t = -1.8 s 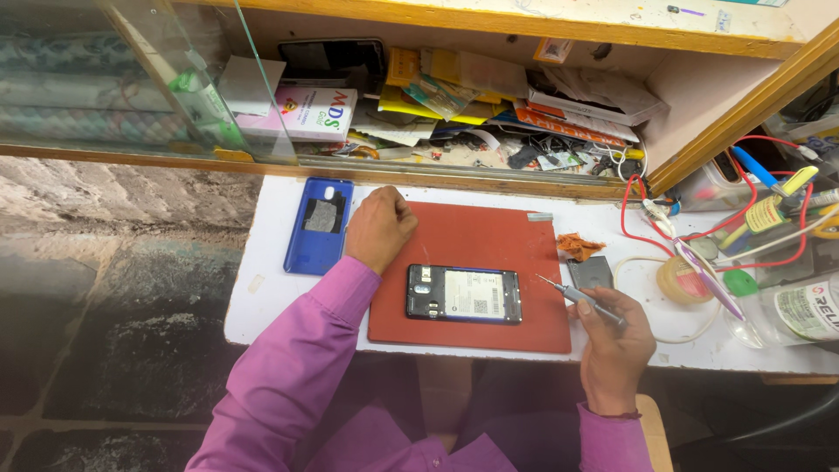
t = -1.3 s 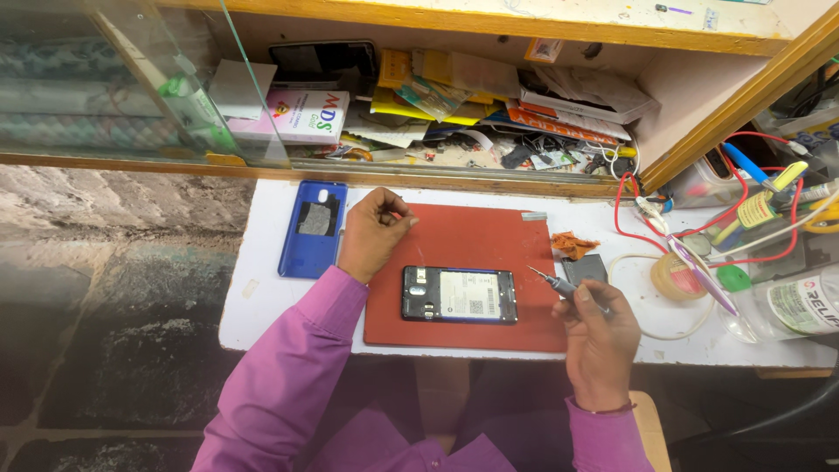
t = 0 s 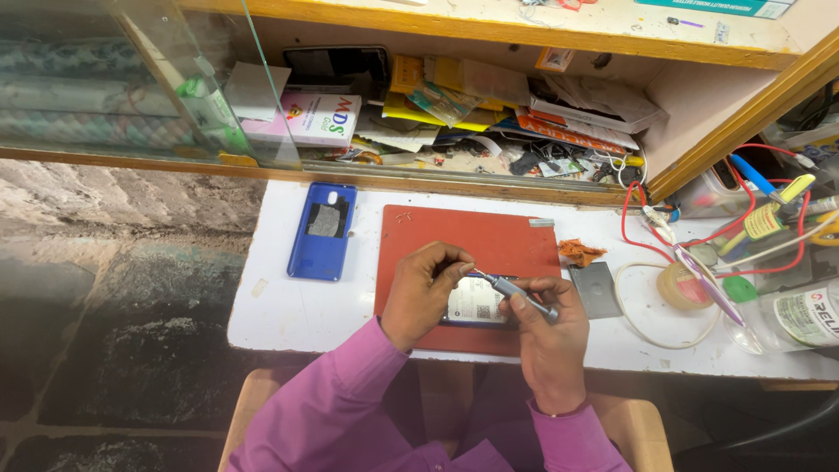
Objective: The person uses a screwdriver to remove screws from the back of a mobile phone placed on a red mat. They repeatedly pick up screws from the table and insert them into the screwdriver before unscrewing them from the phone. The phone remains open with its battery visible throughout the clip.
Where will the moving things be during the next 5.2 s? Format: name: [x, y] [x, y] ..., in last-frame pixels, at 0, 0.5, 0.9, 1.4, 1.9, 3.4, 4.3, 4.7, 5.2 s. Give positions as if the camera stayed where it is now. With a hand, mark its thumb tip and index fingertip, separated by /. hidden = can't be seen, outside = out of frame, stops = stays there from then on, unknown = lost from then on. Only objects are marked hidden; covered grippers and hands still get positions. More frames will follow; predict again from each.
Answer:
gray precision screwdriver: [516, 294] [529, 286] [520, 288] [518, 291] [514, 295] [486, 291] [453, 265] stops
tiny screw: [471, 267] [406, 234] [441, 262] [463, 273] [464, 278] [448, 291] hidden hidden hidden
left hand: [467, 267]/[468, 264] [404, 241]/[407, 234] [441, 268]/[440, 247] [460, 278]/[457, 250] [459, 282]/[458, 251] [424, 335]/[420, 261] stops
right hand: [519, 299]/[534, 287] [538, 293]/[550, 282] [529, 293]/[542, 280] [520, 302]/[540, 282] [518, 305]/[538, 285] [485, 302]/[499, 271] [447, 281]/[453, 247] [451, 293]/[474, 257] [452, 289]/[466, 255]

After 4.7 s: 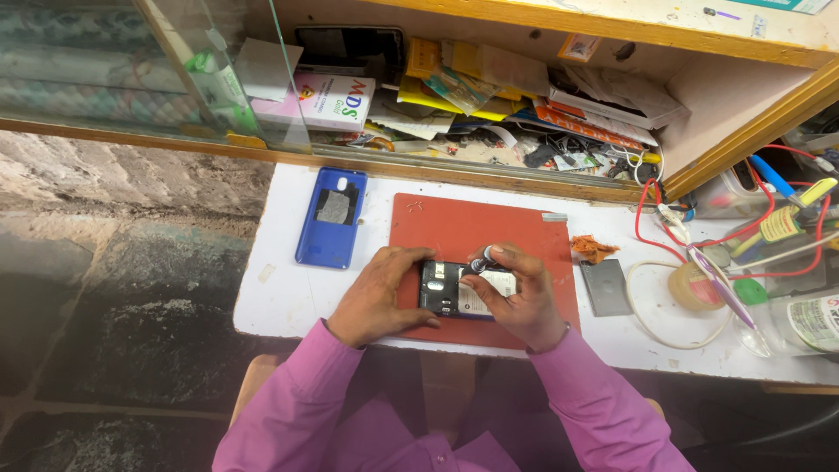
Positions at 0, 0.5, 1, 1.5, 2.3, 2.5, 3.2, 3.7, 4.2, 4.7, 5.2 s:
gray precision screwdriver: [478, 264] [474, 263] [471, 263] [475, 264] [468, 264] [469, 263] [472, 263] [470, 263] [470, 262] [461, 263] [544, 278]
left hand: [435, 326]/[430, 251] [435, 327]/[430, 253] [434, 328]/[429, 253] [434, 327]/[430, 256] [432, 330]/[430, 258] [433, 328]/[429, 257] [432, 328]/[429, 256] [398, 241]/[401, 229] [413, 219]/[402, 215] [412, 207]/[405, 210] [421, 206]/[407, 209]
right hand: [465, 287]/[492, 253] [465, 284]/[484, 250] [465, 289]/[478, 251] [461, 280]/[483, 250] [456, 283]/[451, 245] [457, 268]/[462, 259] [455, 269]/[462, 258] [449, 270]/[456, 256] [452, 271]/[460, 255] [452, 275]/[441, 252] [543, 285]/[549, 262]

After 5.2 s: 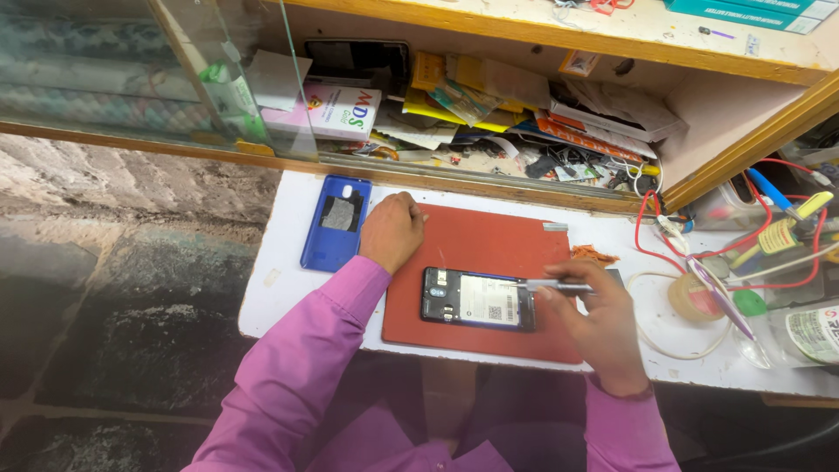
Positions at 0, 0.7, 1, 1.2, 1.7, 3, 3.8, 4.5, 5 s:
gray precision screwdriver: [545, 285] [563, 312] [577, 310] [581, 308] [518, 303] [527, 285] [493, 269] [479, 252] [473, 251]
tiny screw: hidden hidden hidden [421, 233] [465, 292] [481, 283] [461, 273] hidden hidden
left hand: [424, 214]/[410, 217] [418, 218]/[411, 220] [421, 222]/[414, 221] [421, 236]/[416, 233] [457, 294]/[443, 284] [434, 319]/[427, 268] [434, 329]/[427, 264] stops
right hand: [544, 292]/[550, 270] [564, 316]/[571, 305] [577, 315]/[587, 303] [585, 312]/[598, 299] [525, 312]/[537, 291] [524, 296]/[541, 268] [489, 280]/[493, 253] [464, 263]/[472, 248] [467, 262]/[456, 243]

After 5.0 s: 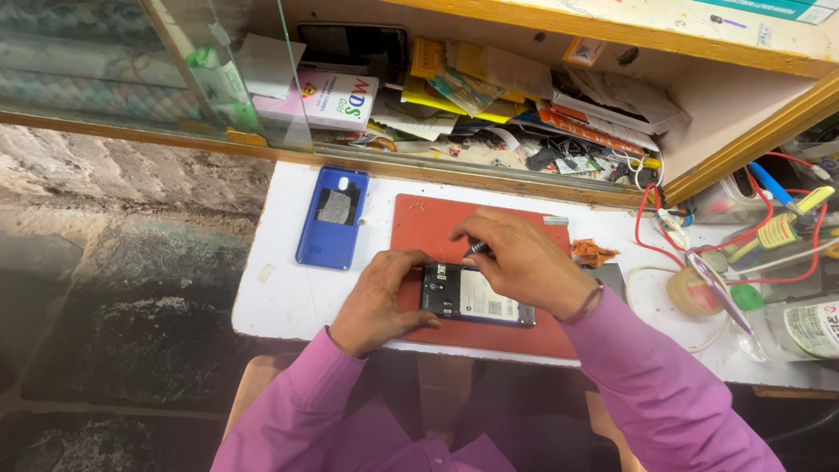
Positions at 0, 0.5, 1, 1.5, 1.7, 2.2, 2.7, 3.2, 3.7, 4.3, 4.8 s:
gray precision screwdriver: [476, 248] [472, 256] [474, 255] [479, 251] [475, 249] [480, 251] [476, 248] [480, 251] [522, 267] [600, 301] [523, 321]
tiny screw: hidden hidden hidden hidden hidden hidden hidden hidden hidden [399, 231] [456, 312]
left hand: [435, 326]/[427, 261] [435, 325]/[427, 260] [435, 326]/[429, 262] [434, 327]/[427, 264] [435, 327]/[428, 263] [433, 329]/[425, 263] [435, 328]/[427, 263] [405, 221]/[400, 214] [418, 205]/[404, 209] [400, 235]/[390, 230] [446, 314]/[428, 305]
right hand: [470, 259]/[458, 238] [464, 274]/[441, 242] [464, 274]/[445, 236] [463, 269]/[458, 238] [464, 253]/[464, 241] [470, 260]/[463, 248] [461, 262]/[455, 239] [461, 266]/[457, 241] [511, 274]/[516, 243] [602, 304]/[620, 287] [529, 330]/[545, 303]

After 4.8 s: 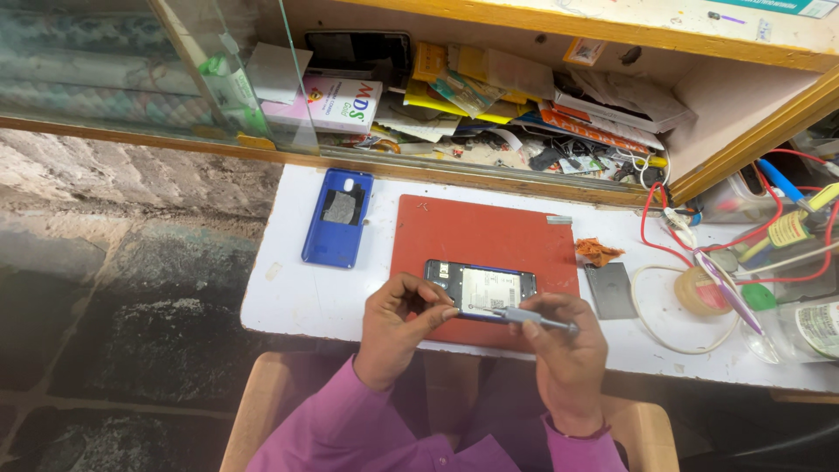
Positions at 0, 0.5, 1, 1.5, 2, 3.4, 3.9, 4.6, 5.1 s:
gray precision screwdriver: [524, 317] [516, 319] [514, 316] [523, 304] [480, 303] [469, 299] hidden hidden [443, 291]
left hand: [448, 311]/[430, 302] [457, 313]/[441, 303] [454, 306]/[438, 300] [444, 297]/[432, 287] [414, 283]/[405, 273] [413, 284]/[406, 276] [412, 283]/[406, 274] [412, 301]/[426, 281] [453, 304]/[439, 257]
right hand: [530, 326]/[546, 299] [520, 327]/[535, 299] [518, 328]/[531, 301] [525, 315]/[546, 285] [475, 316]/[472, 283] [464, 315]/[459, 285] [436, 294]/[444, 285] [443, 309]/[424, 281] [423, 310]/[426, 276]

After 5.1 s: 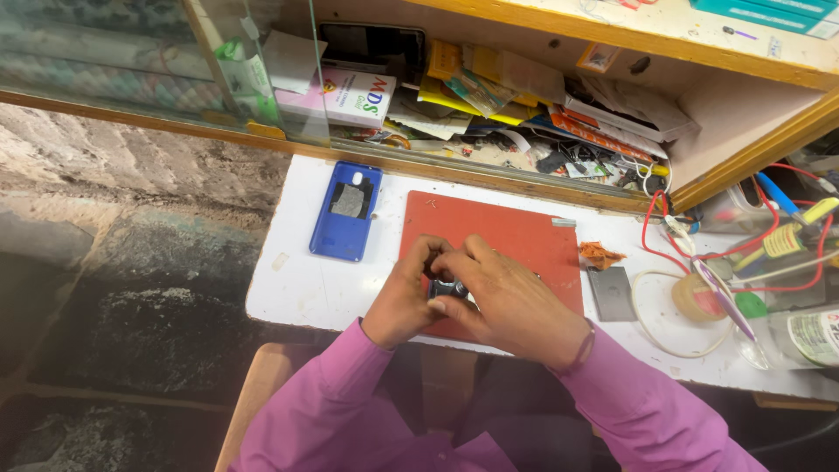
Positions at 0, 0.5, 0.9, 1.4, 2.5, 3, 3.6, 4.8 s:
gray precision screwdriver: [459, 288] [458, 290] [457, 291] [458, 287] [462, 288] [504, 286] [547, 285] [612, 307]
left hand: [465, 302]/[453, 254] [456, 305]/[453, 225] [458, 309]/[447, 217] [429, 314]/[434, 247] [444, 313]/[439, 244] [442, 313]/[440, 249] [429, 208]/[425, 202] [416, 266]/[402, 259]
right hand: [439, 307]/[442, 273] [447, 299]/[436, 270] [457, 309]/[436, 277] [447, 298]/[453, 283] [452, 301]/[456, 286] [450, 305]/[450, 287] [540, 291]/[553, 269] [616, 314]/[631, 299]

